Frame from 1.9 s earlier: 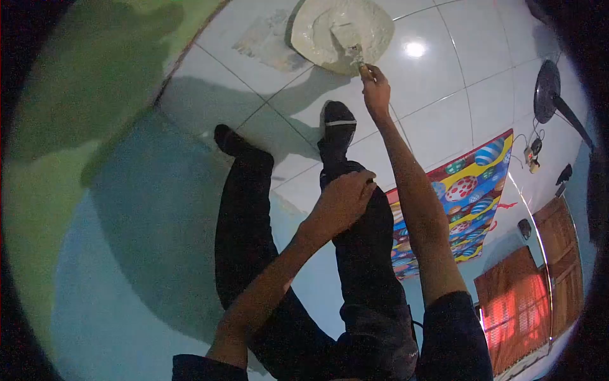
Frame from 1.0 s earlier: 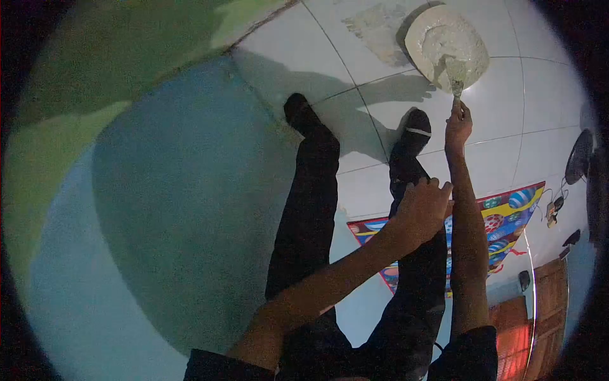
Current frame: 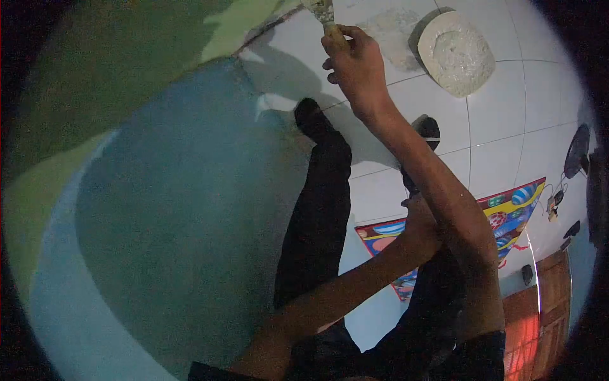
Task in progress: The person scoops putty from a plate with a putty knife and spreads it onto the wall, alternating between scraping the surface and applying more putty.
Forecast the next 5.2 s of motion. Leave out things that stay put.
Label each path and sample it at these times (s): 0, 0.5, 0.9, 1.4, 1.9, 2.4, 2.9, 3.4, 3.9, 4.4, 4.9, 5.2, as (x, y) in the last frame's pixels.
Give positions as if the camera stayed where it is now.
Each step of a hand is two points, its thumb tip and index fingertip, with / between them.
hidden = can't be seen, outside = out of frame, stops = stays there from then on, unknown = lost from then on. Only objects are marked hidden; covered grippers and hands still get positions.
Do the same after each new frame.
putty knife with green-tipped handle: (326, 19) (333, 11) (332, 5) outside (341, 8) (319, 10) (264, 77) (352, 31) outside (275, 37) (271, 40) (299, 26)
left hand: (452, 221)/(446, 206) (456, 229)/(454, 205) (457, 233)/(454, 209) (460, 230)/(461, 211) (456, 226)/(452, 205) (459, 231)/(453, 206) (432, 232)/(429, 218) (439, 229)/(438, 207) (434, 221)/(429, 207) (440, 202)/(433, 189) stops
right hand: (323, 42)/(332, 36) (321, 23)/(324, 29) outside (320, 5)/(311, 15) (344, 16)/(339, 34) (332, 33)/(326, 32) (279, 91)/(277, 87) (333, 63)/(348, 50) (290, 34)/(331, 12) (239, 90)/(278, 56) (253, 94)/(281, 65) (297, 36)/(299, 41)

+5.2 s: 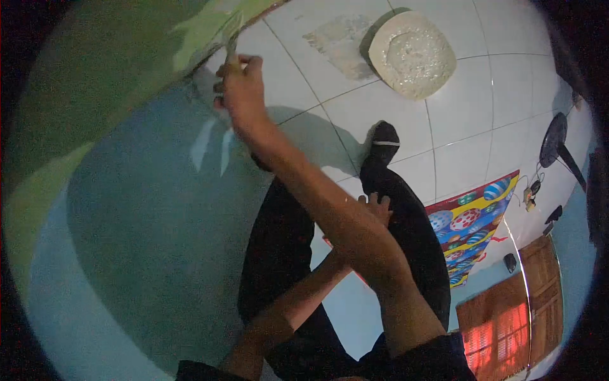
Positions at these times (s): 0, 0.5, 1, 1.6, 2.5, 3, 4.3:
putty knife with green-tipped handle: (231, 48) (230, 40) (274, 31) (216, 11) (172, 24) (191, 3) (405, 49)
left hand: (391, 214)/(383, 201) (392, 223)/(390, 204) (391, 223)/(383, 208) (391, 218)/(385, 202) (395, 213)/(389, 198) (398, 212)/(392, 197) (401, 212)/(396, 201)
right hand: (228, 60)/(234, 63) (229, 56)/(240, 55) (264, 61)/(280, 57) (174, 50)/(212, 31) (128, 96)/(169, 47) (129, 65)/(182, 18) (405, 58)/(401, 62)

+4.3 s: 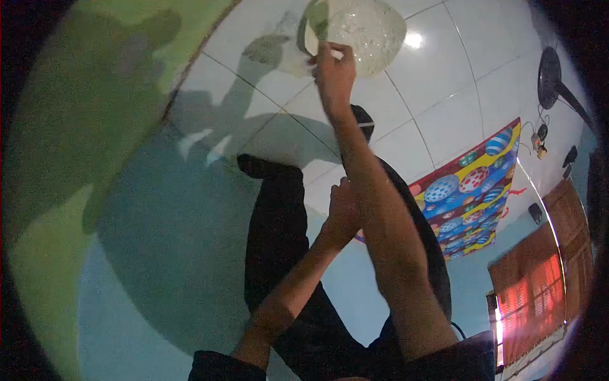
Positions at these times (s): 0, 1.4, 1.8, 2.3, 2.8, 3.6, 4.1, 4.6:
putty knife with green-tipped handle: (322, 34) (385, 59) (413, 137) (455, 197) (460, 204) hidden hidden hidden
cream square plate of putty: (357, 34) (347, 52) (348, 130) (336, 210) (349, 193) outside hidden hidden
left hand: (372, 198)/(367, 188) (298, 49)/(295, 44) (261, 159)/(290, 141) (223, 298)/(226, 217) (193, 249)/(245, 191) outside/(163, 359) unknown
right hand: (323, 44)/(326, 48) (397, 80)/(395, 58) (434, 153)/(426, 116) (476, 246)/(478, 185) (492, 254)/(485, 198) unknown

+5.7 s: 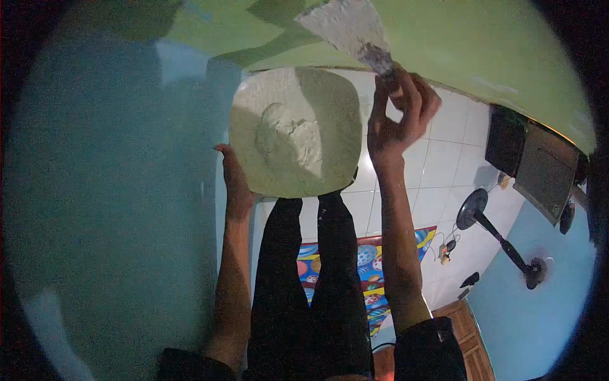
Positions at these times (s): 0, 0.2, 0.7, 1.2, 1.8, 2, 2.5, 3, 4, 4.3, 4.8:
putty knife with green-tipped handle: (378, 59) (358, 31) (367, 43) (392, 49) (399, 51) (376, 57) (395, 51) (300, 36) (411, 66) (430, 97) (410, 51)
cream square plate of putty: (296, 132) (295, 134) (296, 136) (294, 137) (289, 141) (287, 143) (287, 143) (285, 144) (279, 146) (278, 149) (289, 149)
left hand: (216, 146)/(247, 132) (218, 145)/(250, 133) (222, 143)/(252, 132) (222, 150)/(251, 136) (223, 152)/(250, 143) (223, 153)/(250, 148) (224, 155)/(251, 146) (225, 154)/(250, 145) (222, 157)/(247, 148) (223, 158)/(244, 150) (230, 151)/(253, 143)
right hand: (383, 86)/(394, 68) (366, 54)/(374, 36) (371, 64)/(377, 50) (389, 70)/(399, 56) (398, 77)/(408, 59) (382, 87)/(391, 67) (400, 83)/(409, 66) (325, 66)/(314, 41) (417, 101)/(422, 86) (431, 124)/(442, 114) (409, 69)/(416, 61)

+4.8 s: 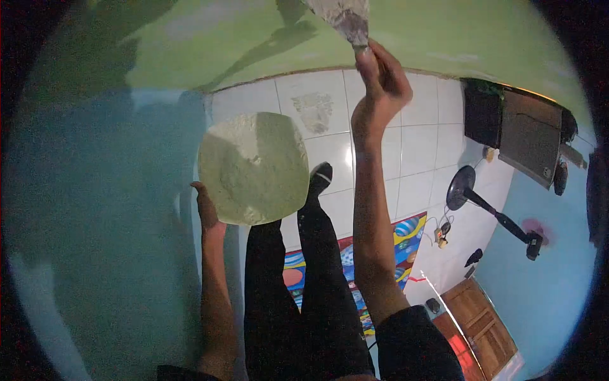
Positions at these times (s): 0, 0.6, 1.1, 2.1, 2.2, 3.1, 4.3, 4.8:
putty knife with green-tipped handle: (357, 34) (336, 46) (326, 78) (316, 53) (305, 66) (328, 70) (311, 120) (350, 208)
cream square plate of putty: (253, 169) (255, 171) (257, 168) (254, 167) (253, 167) (249, 170) (253, 178) (237, 203)
left hand: (192, 182)/(215, 168) (194, 186)/(214, 172) (198, 181)/(219, 167) (198, 180)/(219, 172) (200, 181)/(220, 173) (198, 186)/(216, 177) (202, 195)/(222, 183) (181, 226)/(202, 208)
right hand: (358, 54)/(367, 45) (338, 59)/(337, 54) (331, 97)/(326, 101) (317, 82)/(310, 81) (304, 89)/(302, 90) (327, 92)/(328, 87) (315, 134)/(318, 130) (359, 222)/(360, 214)

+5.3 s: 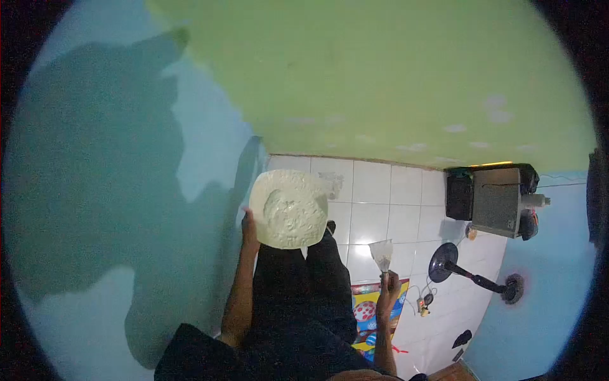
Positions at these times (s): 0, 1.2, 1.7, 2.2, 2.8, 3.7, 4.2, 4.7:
putty knife with green-tipped handle: (384, 267) (421, 240) (427, 218) (429, 215) (478, 219) (587, 190) hidden hidden
cream square plate of putty: (288, 209) (285, 206) (285, 208) (284, 223) (271, 226) (301, 243) (319, 253) (321, 254)
left hand: (243, 207)/(259, 206) (240, 212)/(252, 206) (236, 222)/(251, 211) (233, 231)/(249, 215) (212, 241)/(231, 219) unknown
right hand: (385, 276)/(383, 274) (420, 255)/(413, 255) (429, 233)/(424, 231) (433, 233)/(428, 227) (469, 247)/(473, 235) (575, 210)/(585, 197) unknown

